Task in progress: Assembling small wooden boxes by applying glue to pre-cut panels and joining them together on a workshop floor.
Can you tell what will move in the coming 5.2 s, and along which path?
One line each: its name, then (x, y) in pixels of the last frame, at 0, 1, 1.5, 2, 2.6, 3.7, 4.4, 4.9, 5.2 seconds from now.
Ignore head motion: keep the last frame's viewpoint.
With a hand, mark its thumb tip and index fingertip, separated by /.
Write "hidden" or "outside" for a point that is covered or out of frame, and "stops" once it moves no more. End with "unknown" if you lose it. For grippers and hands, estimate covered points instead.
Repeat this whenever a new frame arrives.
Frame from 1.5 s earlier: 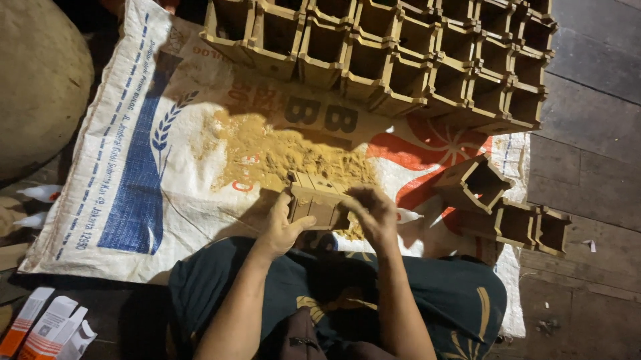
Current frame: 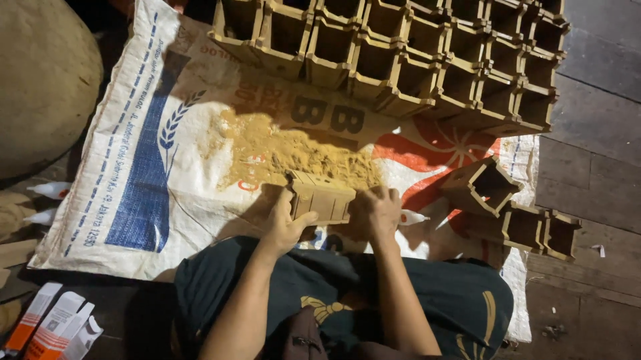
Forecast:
small slotted wooden box: (322, 199) (317, 200) (301, 186) (318, 198) (315, 196) (316, 199) (308, 186) (316, 201) (311, 205)
left hand: (317, 214)/(304, 187) (318, 223)/(312, 191) (298, 206)/(280, 182) (321, 217)/(305, 190) (318, 222)/(316, 194) (322, 220)/(311, 193) (314, 198)/(289, 175) (318, 222)/(323, 189) (315, 222)/(320, 189)
right hand: (353, 200)/(352, 195) (332, 181)/(331, 178) (338, 212)/(331, 200) (335, 192)/(336, 192) (323, 191)/(326, 180) (339, 186)/(346, 185) (337, 214)/(339, 211) (323, 197)/(324, 195) (312, 193)/(321, 187)

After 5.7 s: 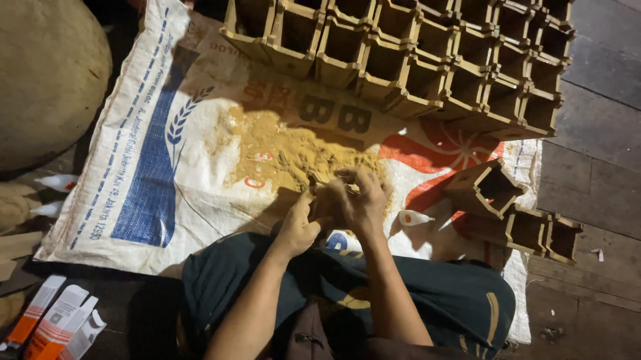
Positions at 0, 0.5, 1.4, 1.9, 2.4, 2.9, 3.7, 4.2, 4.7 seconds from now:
small slotted wooden box: (324, 201) (335, 198) (327, 198) (328, 194) (307, 179) (329, 193) (331, 199) (332, 200) (328, 194)
left hand: (323, 223)/(329, 191) (333, 220)/(326, 196) (332, 216)/(321, 194) (329, 207)/(315, 185) (314, 195)/(296, 178) (334, 213)/(322, 188) (333, 218)/(323, 189) (329, 217)/(319, 193) (328, 210)/(315, 190)
right hand: (334, 183)/(339, 176) (363, 181)/(364, 172) (343, 190)/(349, 189) (371, 182)/(369, 178) (325, 216)/(331, 212) (359, 195)/(362, 188) (352, 192)/(361, 184) (350, 195)/(359, 177) (364, 218)/(353, 212)

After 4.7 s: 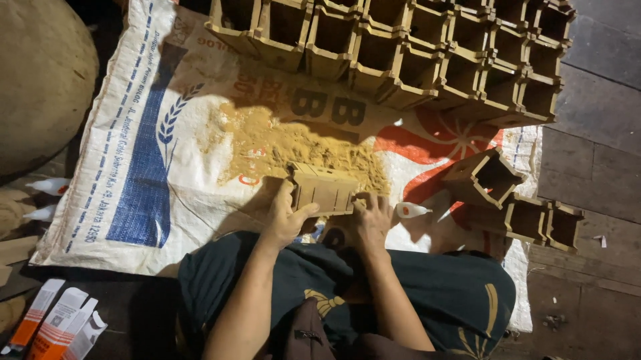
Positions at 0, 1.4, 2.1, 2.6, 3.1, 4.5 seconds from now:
left hand: (323, 206)/(309, 186) (321, 197)/(301, 175) (327, 213)/(314, 186) (321, 203)/(306, 179) (325, 205)/(310, 185) (315, 210)/(317, 179)
right hand: (361, 213)/(350, 207) (360, 190)/(359, 193) (329, 176)/(340, 171) (361, 192)/(360, 182) (367, 189)/(372, 194) (310, 207)/(312, 178)

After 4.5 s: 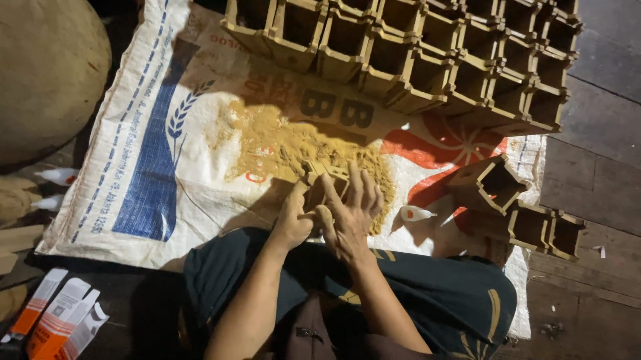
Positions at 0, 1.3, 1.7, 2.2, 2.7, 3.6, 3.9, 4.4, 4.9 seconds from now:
small white glue bottle: (415, 213) (416, 214) (404, 209) (348, 225) (336, 222) (343, 205) (326, 195) (320, 193) (319, 194)
left hand: (322, 209)/(326, 178) (330, 208)/(321, 184) (330, 206)/(323, 180) (333, 198)/(306, 166) (329, 207)/(312, 186) (322, 212)/(313, 198) (329, 209)/(317, 197) (328, 208)/(322, 184) (325, 210)/(319, 185)
right hand: (318, 206)/(321, 178) (406, 209)/(418, 212) (397, 206)/(407, 195) (342, 230)/(349, 220) (330, 229)/(337, 216) (342, 213)/(352, 201) (329, 203)/(334, 192) (326, 200)/(327, 191) (326, 201)/(325, 191)

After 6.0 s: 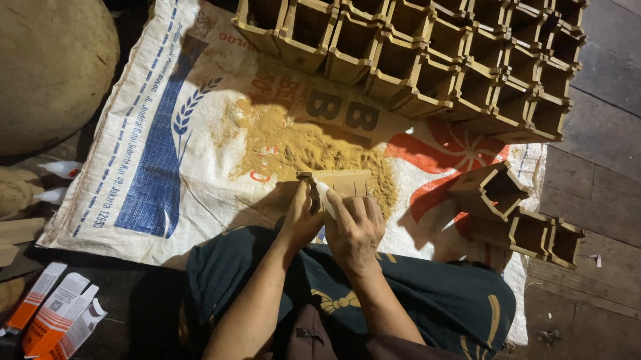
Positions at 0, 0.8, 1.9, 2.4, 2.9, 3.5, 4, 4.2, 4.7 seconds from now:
small white glue bottle: (327, 196) (326, 196) (337, 197) (343, 196) (350, 196) (358, 195) (366, 196) (369, 196) (374, 196)
right hand: (332, 201)/(328, 195) (334, 202)/(329, 195) (342, 203)/(339, 197) (348, 200)/(345, 195) (356, 199)/(353, 195) (364, 202)/(362, 196) (370, 199)/(369, 195) (373, 200)/(371, 196) (377, 200)/(377, 194)

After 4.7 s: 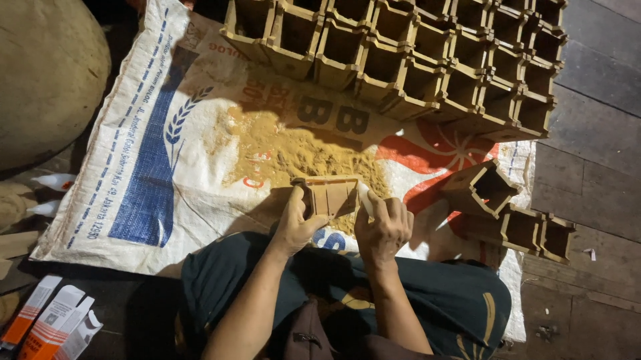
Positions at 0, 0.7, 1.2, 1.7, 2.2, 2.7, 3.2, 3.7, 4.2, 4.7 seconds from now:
small slotted wooden box: (329, 196) (312, 186) (265, 173) (330, 231) (332, 232) (334, 232) (329, 227) (261, 188) (296, 192) (325, 206)
small white glue bottle: (366, 198) (413, 214) (413, 219) (396, 236) (393, 241) (392, 241) (402, 237) (414, 227) (409, 247) (413, 238)
left hand: (328, 220)/(323, 190) (322, 207)/(304, 176) (280, 201)/(257, 181) (314, 236)/(310, 235) (316, 238)/(313, 240) (321, 239)/(322, 224) (316, 234)/(317, 221) (274, 203)/(251, 191) (276, 195)/(273, 194) (295, 198)/(293, 192)
right hand: (369, 201)/(368, 196) (404, 218)/(418, 212) (404, 220)/(417, 218) (388, 235)/(400, 227) (390, 238)/(397, 231) (389, 239)/(394, 231) (395, 234)/(404, 229) (409, 232)/(421, 223) (403, 233)/(409, 221) (355, 228)/(359, 228)

